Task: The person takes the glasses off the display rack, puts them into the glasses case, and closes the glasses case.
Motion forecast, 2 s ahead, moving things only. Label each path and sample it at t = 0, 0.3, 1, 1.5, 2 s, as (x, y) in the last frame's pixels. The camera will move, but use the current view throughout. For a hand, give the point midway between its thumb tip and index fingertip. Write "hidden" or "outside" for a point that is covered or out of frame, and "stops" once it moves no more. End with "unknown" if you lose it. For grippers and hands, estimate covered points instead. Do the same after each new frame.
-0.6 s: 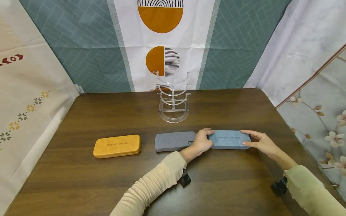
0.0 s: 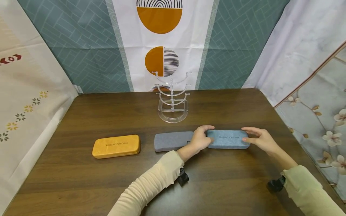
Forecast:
left hand: (212, 134) (214, 133) (209, 130) (201, 129) (188, 130)
right hand: (241, 133) (241, 132) (234, 129) (228, 130) (220, 129)

